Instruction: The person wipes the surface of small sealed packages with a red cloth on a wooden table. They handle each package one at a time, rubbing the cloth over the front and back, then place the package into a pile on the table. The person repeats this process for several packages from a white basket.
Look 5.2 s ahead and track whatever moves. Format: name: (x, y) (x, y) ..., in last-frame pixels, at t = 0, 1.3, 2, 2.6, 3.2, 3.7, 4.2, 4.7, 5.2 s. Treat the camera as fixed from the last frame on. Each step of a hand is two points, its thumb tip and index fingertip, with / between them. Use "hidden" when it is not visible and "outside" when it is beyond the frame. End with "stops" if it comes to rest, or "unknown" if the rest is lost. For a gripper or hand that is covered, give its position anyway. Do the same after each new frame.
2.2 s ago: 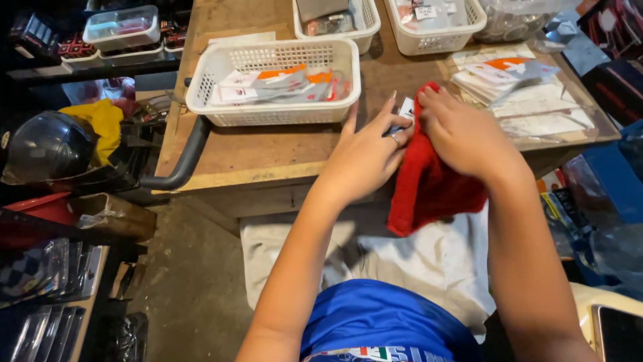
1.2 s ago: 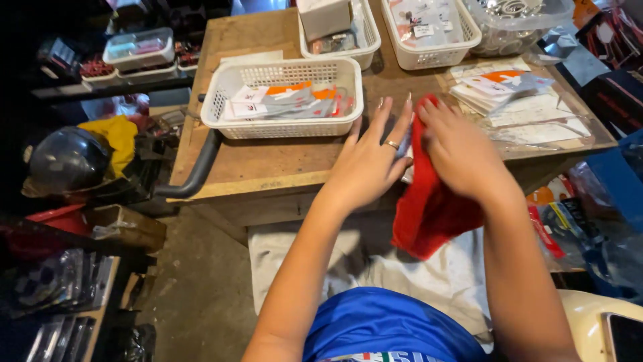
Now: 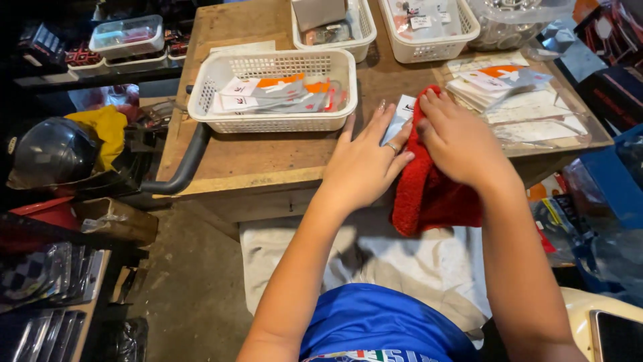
red cloth: (430, 184) (431, 174) (433, 182) (425, 184) (421, 191) (447, 190) (439, 186) (502, 182) (420, 174)
small sealed package with red ring: (402, 123) hidden (395, 137) (395, 141) (412, 148) (397, 131) (409, 133) (426, 137) (395, 131)
left hand: (409, 156)/(410, 126) (398, 161)/(400, 149) (399, 157)/(399, 143) (399, 163)/(406, 138) (393, 153)/(416, 126) (438, 169)/(425, 116) (412, 174)/(423, 136) (415, 129)/(421, 116) (411, 146)/(414, 119)
right hand: (424, 124)/(423, 98) (409, 112)/(407, 90) (404, 120)/(399, 95) (415, 126)/(406, 103) (427, 166)/(426, 128) (430, 136)/(424, 105) (455, 176)/(453, 134) (526, 164)/(519, 129) (425, 161)/(426, 122)

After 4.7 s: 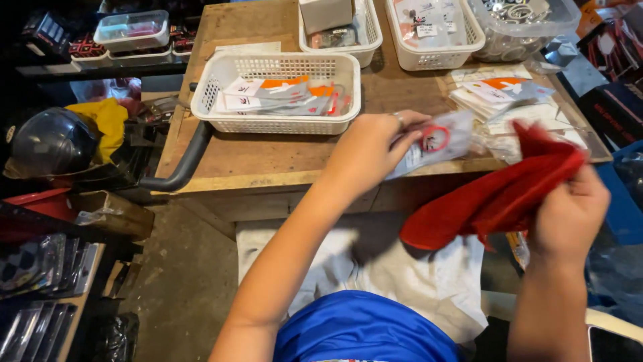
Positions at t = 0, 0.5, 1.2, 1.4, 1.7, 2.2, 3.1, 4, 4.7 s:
red cloth: (502, 193) (420, 181) (413, 190) (413, 189) (417, 189) stops
small sealed package with red ring: (427, 144) (397, 136) (407, 147) (410, 150) (403, 147) (402, 141) (416, 151) (401, 141) (400, 141)
left hand: (416, 135)/(424, 122) (412, 152)/(416, 124) (402, 156)/(413, 132) (402, 156)/(412, 133) (403, 156)/(413, 133) (402, 159)/(414, 133) (404, 159)/(418, 136) (408, 160)/(414, 139) (408, 159)/(412, 140)
right hand: (527, 177)/(522, 140) (425, 168)/(428, 128) (414, 154)/(426, 115) (421, 165)/(434, 124) (421, 150)/(430, 116) (424, 154)/(431, 118) (432, 158)/(441, 124) (425, 138)/(436, 116) (421, 140)/(434, 115)

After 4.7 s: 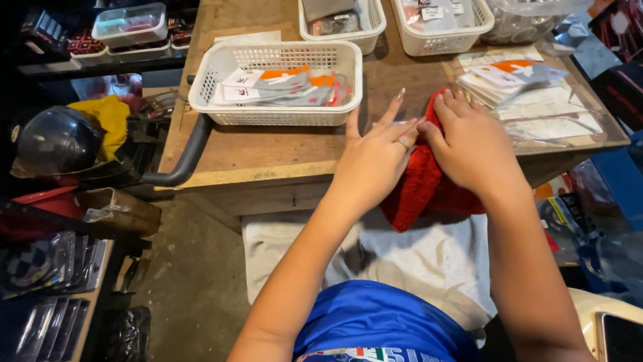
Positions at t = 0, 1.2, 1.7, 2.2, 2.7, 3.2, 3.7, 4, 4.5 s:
red cloth: (425, 175) (424, 175) (429, 186) (429, 183) (423, 182) (432, 180) (432, 191) (431, 177) (488, 182)
small sealed package with red ring: (404, 128) (403, 132) (410, 143) (419, 141) (407, 136) (405, 132) (418, 138) (410, 131) (431, 138)
left hand: (412, 147)/(416, 127) (410, 149)/(415, 123) (409, 148)/(415, 121) (408, 149)/(415, 122) (412, 148)/(418, 127) (415, 148)/(408, 134) (410, 146)/(412, 119) (415, 145)/(416, 123) (424, 158)/(418, 125)
right hand: (426, 127)/(439, 100) (426, 134)/(433, 102) (436, 148)/(442, 112) (444, 177)/(450, 125) (427, 149)/(437, 106) (415, 117)/(433, 91) (437, 171)/(451, 124) (418, 124)/(432, 98) (530, 139)/(524, 126)

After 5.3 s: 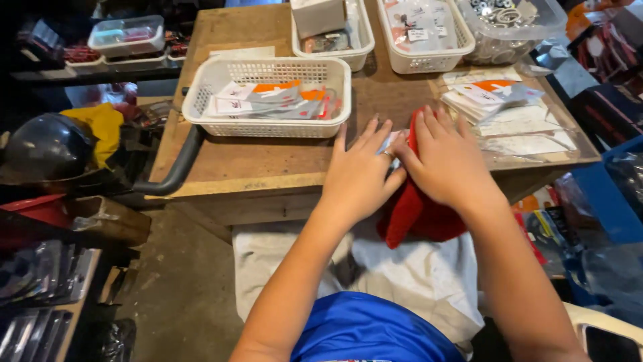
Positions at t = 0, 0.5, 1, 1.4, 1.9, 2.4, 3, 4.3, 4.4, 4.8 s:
red cloth: (417, 199) (411, 200) (406, 192) (415, 189) (407, 192) (405, 187) (409, 189) (404, 193) (403, 193) (409, 193)
left hand: (401, 170)/(398, 144) (401, 163)/(398, 134) (401, 164)/(401, 136) (396, 159)/(396, 142) (400, 158)/(398, 130) (399, 156)/(398, 130) (399, 159)/(399, 129) (394, 160)/(399, 134) (395, 159)/(400, 132) (396, 159)/(403, 129)
right hand: (402, 149)/(422, 116) (405, 167)/(418, 120) (396, 192)/(418, 135) (399, 139)/(411, 101) (400, 180)/(425, 127) (403, 180)/(420, 126) (402, 152)/(415, 112) (399, 185)/(423, 135) (391, 193)/(423, 144) (400, 174)/(420, 122)

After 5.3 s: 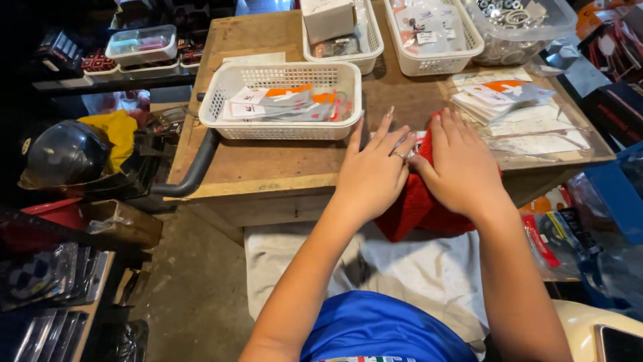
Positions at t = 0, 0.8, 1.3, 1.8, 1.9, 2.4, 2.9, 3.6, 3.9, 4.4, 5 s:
left hand: (406, 163)/(413, 137) (407, 164)/(414, 132) (414, 160)/(411, 113) (421, 166)/(416, 120) (420, 166)/(416, 129) (418, 164)/(414, 135) (420, 167)/(416, 135) (417, 165)/(414, 135) (416, 165)/(415, 133) (418, 167)/(412, 137) (417, 167)/(410, 136)
right hand: (414, 159)/(438, 118) (412, 155)/(435, 117) (416, 153)/(435, 117) (428, 150)/(435, 118) (432, 148)/(434, 118) (426, 152)/(436, 118) (420, 158)/(436, 119) (414, 160)/(434, 120) (413, 159)/(434, 119) (429, 198)/(445, 142) (433, 189)/(443, 140)

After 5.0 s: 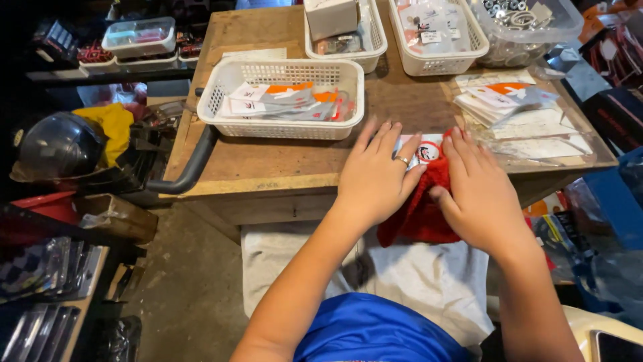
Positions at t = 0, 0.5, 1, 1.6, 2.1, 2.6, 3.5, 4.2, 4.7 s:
small sealed package with red ring: (418, 151) (417, 149) (419, 149) (420, 150) (419, 149) (420, 148) (419, 150) (418, 136) (415, 137)
left hand: (422, 165)/(415, 132) (423, 164)/(415, 132) (427, 166)/(419, 127) (428, 164)/(420, 110) (431, 161)/(418, 106) (425, 163)/(426, 123) (409, 158)/(414, 133) (408, 146)/(406, 121) (408, 149)/(407, 122)
right hand: (438, 188)/(448, 137) (434, 170)/(447, 128) (432, 170)/(448, 126) (432, 172)/(448, 127) (435, 173)/(447, 128) (434, 173)/(448, 127) (435, 214)/(450, 156) (435, 200)/(449, 145) (422, 151)/(438, 112)

